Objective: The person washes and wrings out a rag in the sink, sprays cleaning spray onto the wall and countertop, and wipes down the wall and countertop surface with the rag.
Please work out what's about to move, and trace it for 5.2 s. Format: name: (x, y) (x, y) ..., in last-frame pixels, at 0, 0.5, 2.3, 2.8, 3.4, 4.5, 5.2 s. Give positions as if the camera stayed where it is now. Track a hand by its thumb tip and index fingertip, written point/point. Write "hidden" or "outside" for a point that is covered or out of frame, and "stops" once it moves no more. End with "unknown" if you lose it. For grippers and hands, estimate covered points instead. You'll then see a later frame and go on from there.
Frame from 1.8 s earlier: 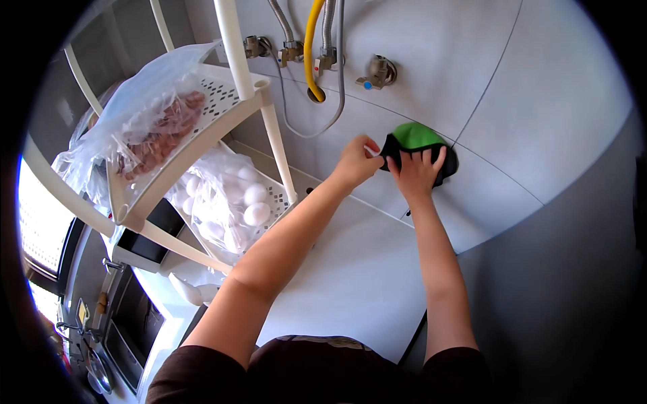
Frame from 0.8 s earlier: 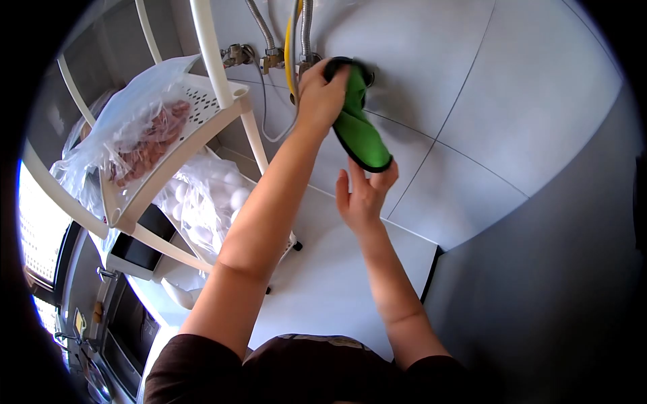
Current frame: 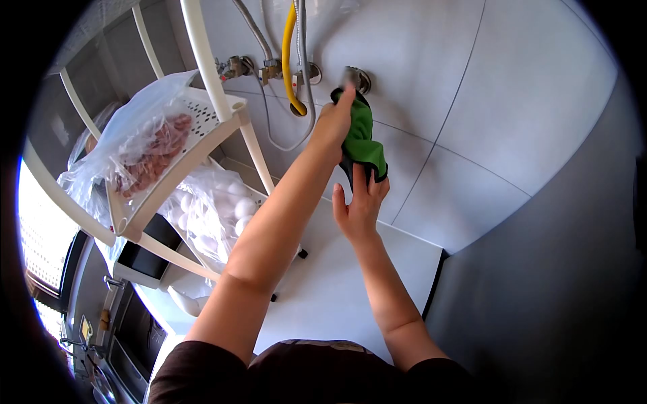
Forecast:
green and black rag: (361, 136) (413, 162) (451, 170) (317, 147) (456, 222) (302, 140) (377, 200)
left hand: (349, 87)/(353, 107) (362, 154)/(371, 158) (336, 284)/(346, 245) stops
right hand: (337, 186)/(356, 159) (388, 159)/(416, 144) (482, 176)/(464, 153) (318, 155)/(309, 138) (475, 229)/(467, 215) (302, 147)/(292, 130) (365, 208)/(368, 204)

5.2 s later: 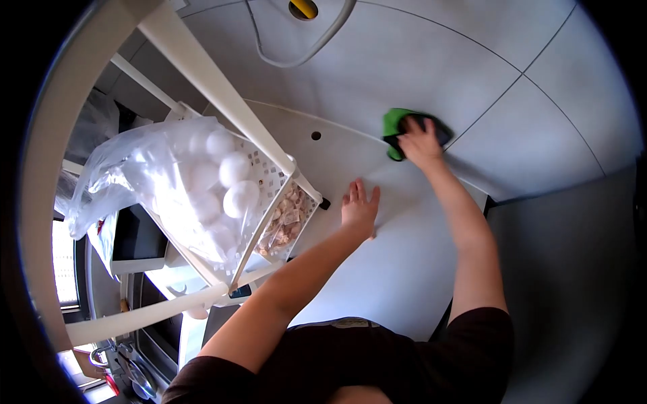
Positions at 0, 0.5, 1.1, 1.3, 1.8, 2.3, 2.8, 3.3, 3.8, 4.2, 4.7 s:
green and black rag: (414, 131) (306, 106) (385, 138) (339, 110) (499, 113) (339, 108) (461, 165) (544, 127) (490, 184) (588, 152) hidden
right hand: (401, 142)/(403, 136) (318, 110)/(304, 97) (385, 143)/(374, 129) (349, 117)/(335, 103) (469, 111)/(481, 98) (347, 113)/(327, 100) (453, 160)/(463, 153) (531, 108)/(554, 120) (503, 173)/(503, 179) (592, 132)/(597, 146) unknown

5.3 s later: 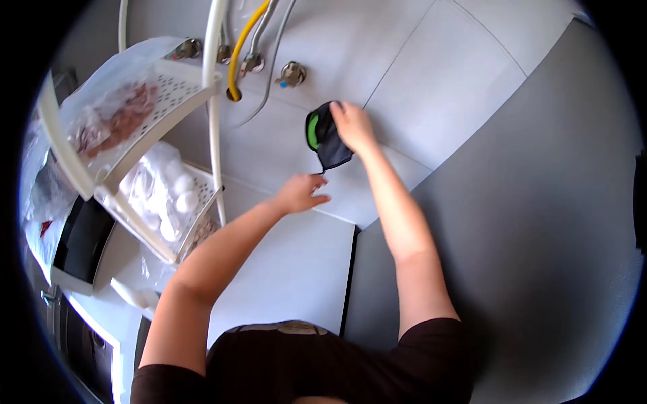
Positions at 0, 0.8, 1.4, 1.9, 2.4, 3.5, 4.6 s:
green and black rag: (329, 134) (501, 83) (479, 74) (517, 35) outside (459, 116) (282, 16)
left hand: (328, 200)/(323, 185) (388, 142)/(381, 126) (410, 115)/(402, 102) (376, 134)/(370, 123) (344, 148)/(339, 145) (345, 177)/(341, 170) (330, 180)/(326, 173)
right hand: (331, 107)/(337, 111) (476, 52)/(491, 49) (482, 66)/(493, 65) (516, 16)/(542, 37) outside (461, 98)/(487, 113) (260, 24)/(258, 2)

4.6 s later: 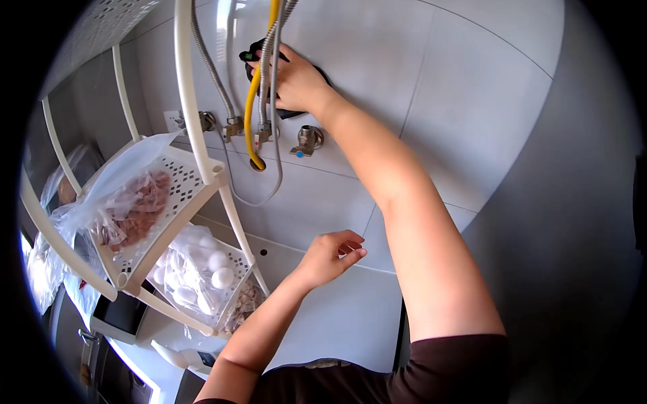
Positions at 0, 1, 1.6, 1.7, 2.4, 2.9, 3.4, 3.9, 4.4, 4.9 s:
green and black rag: (285, 79) (383, 104) (458, 211) (448, 228) (276, 177) (427, 240) (378, 248) (261, 215) (401, 266) (391, 242)
left hand: (365, 253)/(361, 245) (362, 263)/(358, 254) (344, 275)/(342, 266) (339, 277)/(338, 267) (300, 281)/(299, 271) (322, 288)/(322, 278) (312, 281)/(311, 274) (297, 268)/(293, 258) (321, 281)/(318, 272) (316, 292)/(314, 283)
right hand: (265, 92)/(256, 68) (360, 128)/(366, 100) (444, 198)/(470, 198) (448, 211)/(468, 220) (266, 184)/(261, 168) (408, 234)/(435, 234) (392, 255)/(377, 259) (274, 217)/(263, 208) (412, 262)/(391, 268) (367, 246)/(380, 236)

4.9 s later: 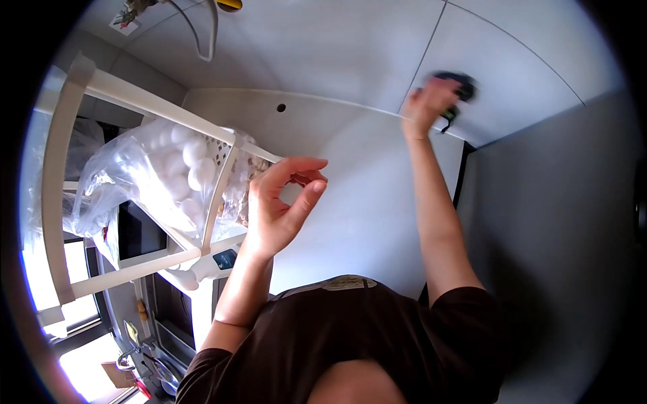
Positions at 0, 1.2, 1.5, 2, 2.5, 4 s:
green and black rag: (452, 93) (453, 155) (387, 150) (363, 165) (391, 258) (417, 231)
white spray bottle: (206, 267) (206, 267) (206, 267) (206, 267) (206, 267) (387, 205)
left hand: (323, 184)/(321, 165) (322, 226)/(321, 212) (313, 259)/(311, 241) (304, 278)/(310, 254) (226, 337)/(205, 336) (418, 199)/(416, 182)
right hand: (417, 93)/(436, 81) (427, 146)/(445, 136) (350, 150)/(373, 133) (351, 172)/(354, 156) (377, 255)/(400, 246) (401, 231)/(420, 217)

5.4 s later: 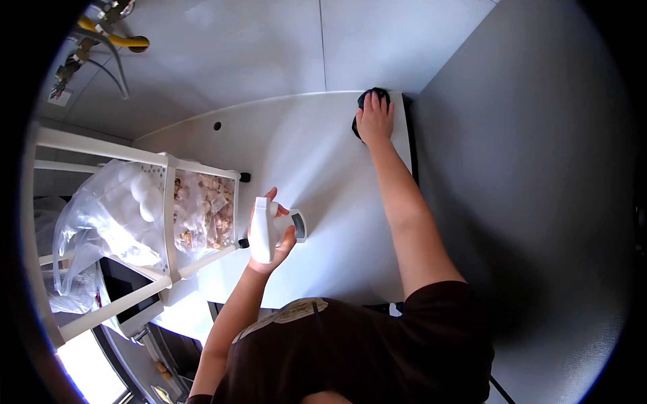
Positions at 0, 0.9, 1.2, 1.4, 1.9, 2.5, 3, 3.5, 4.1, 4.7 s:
green and black rag: (372, 109) (332, 113) (391, 112) (367, 106) (395, 117) (374, 123) (393, 121) (393, 125) (339, 105) (292, 111)
right hand: (360, 110)/(370, 95) (322, 120)/(332, 102) (373, 109)/(382, 95) (346, 111)/(358, 96) (378, 113)/(388, 99) (365, 126)/(374, 110) (381, 118)/(392, 104) (382, 120)/(392, 108) (321, 107)/(339, 94) (293, 116)/(283, 105)

